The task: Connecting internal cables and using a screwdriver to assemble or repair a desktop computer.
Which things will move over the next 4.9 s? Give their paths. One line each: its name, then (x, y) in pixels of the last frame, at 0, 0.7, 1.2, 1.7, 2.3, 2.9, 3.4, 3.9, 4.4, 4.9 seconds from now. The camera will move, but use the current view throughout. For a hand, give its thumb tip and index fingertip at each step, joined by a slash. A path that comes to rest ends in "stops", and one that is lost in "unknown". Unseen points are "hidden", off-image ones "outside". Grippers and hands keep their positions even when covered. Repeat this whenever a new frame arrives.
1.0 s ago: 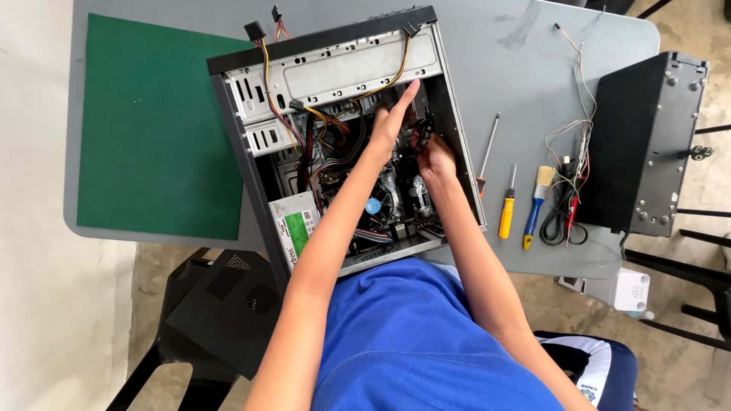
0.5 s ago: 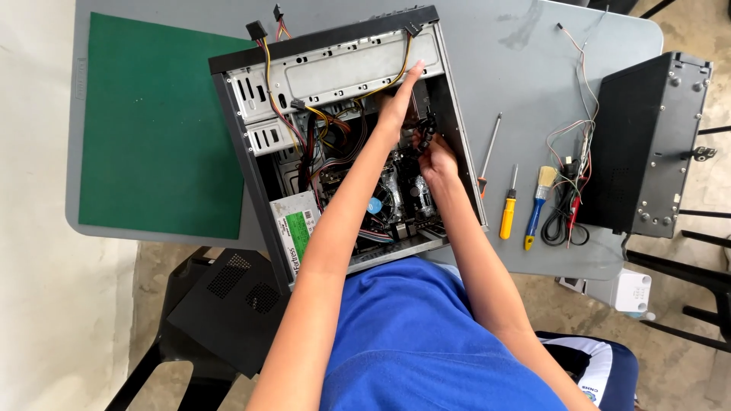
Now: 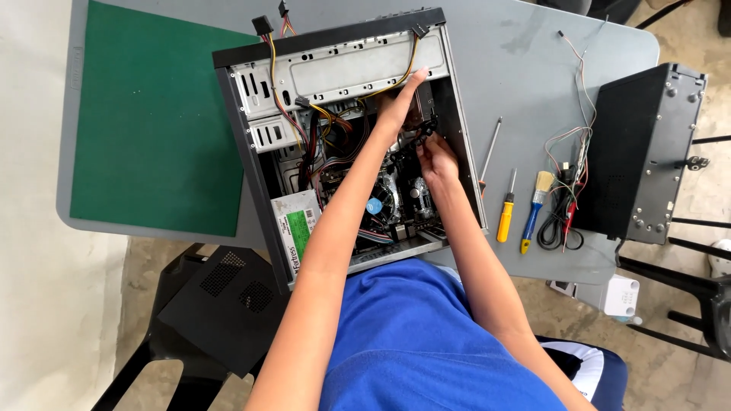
black internal cable bundle: (424, 132) (424, 130) (419, 136) (415, 128) (411, 136) (411, 143) (430, 133) (432, 126) (416, 128) (416, 128)
left hand: (428, 71)/(411, 76) (431, 67)/(393, 86) (427, 72)/(388, 93) (431, 64)/(391, 81) (415, 66)/(384, 91) (395, 167)/(394, 163) (384, 174)/(385, 165) (382, 182)/(380, 169) (394, 185)/(395, 168) (438, 237)/(447, 226)
right hand: (426, 137)/(430, 132) (421, 128)/(424, 125) (419, 133)/(420, 123) (418, 133)/(416, 131) (379, 167)/(388, 161) (399, 153)/(395, 146) (416, 136)/(413, 122) (422, 132)/(422, 132) (491, 215)/(477, 182) outside

